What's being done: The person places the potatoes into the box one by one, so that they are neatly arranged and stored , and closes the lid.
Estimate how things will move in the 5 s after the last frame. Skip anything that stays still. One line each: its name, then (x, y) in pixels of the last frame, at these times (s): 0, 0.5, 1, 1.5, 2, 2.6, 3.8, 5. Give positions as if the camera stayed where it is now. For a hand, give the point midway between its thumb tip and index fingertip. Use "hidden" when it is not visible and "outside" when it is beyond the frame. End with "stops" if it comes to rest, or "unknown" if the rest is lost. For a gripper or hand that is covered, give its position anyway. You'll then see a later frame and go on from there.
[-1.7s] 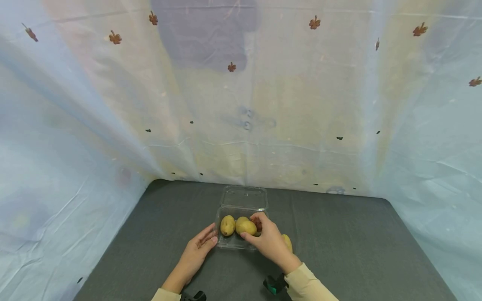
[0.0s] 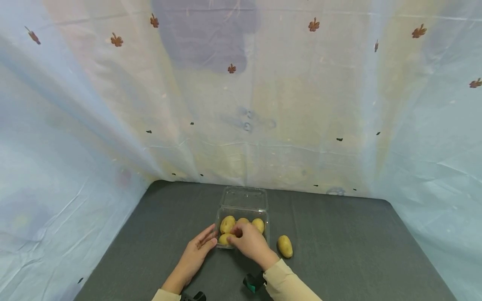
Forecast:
right hand: (226, 238) (227, 238) (233, 232) (257, 231) (279, 238) (282, 246) (281, 246) (284, 242)

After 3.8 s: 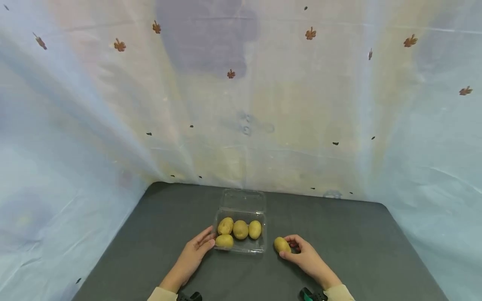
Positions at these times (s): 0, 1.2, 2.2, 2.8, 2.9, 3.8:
yellow potato: (282, 246) (282, 243) (282, 234) (269, 233) (266, 233) (248, 237)
right hand: (278, 247) (281, 244) (281, 236) (267, 234) (264, 235) (244, 239)

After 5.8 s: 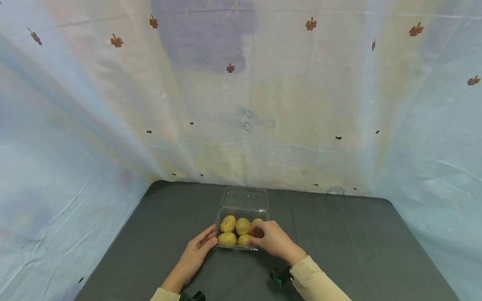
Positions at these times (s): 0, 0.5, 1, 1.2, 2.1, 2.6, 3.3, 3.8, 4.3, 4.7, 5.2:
left hand: (212, 233) (212, 232) (212, 229) (211, 225) (214, 211) (218, 210) (218, 209) (218, 208) (217, 198) (214, 197) (211, 201)
right hand: (245, 239) (256, 222) (264, 215) (266, 214) (265, 215) (264, 216) (264, 215) (264, 214) (265, 205) (270, 203) (270, 205)

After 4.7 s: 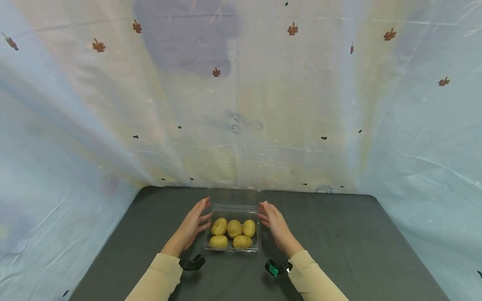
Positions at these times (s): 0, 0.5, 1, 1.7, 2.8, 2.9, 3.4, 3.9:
clear plastic box's hinged lid: (233, 198) (233, 206) (233, 214) (234, 222) (234, 229) stops
left hand: (204, 200) (201, 204) (201, 207) (203, 217) (204, 235) stops
right hand: (260, 204) (260, 206) (260, 213) (259, 227) (254, 242) (254, 242) (254, 248) (253, 250)

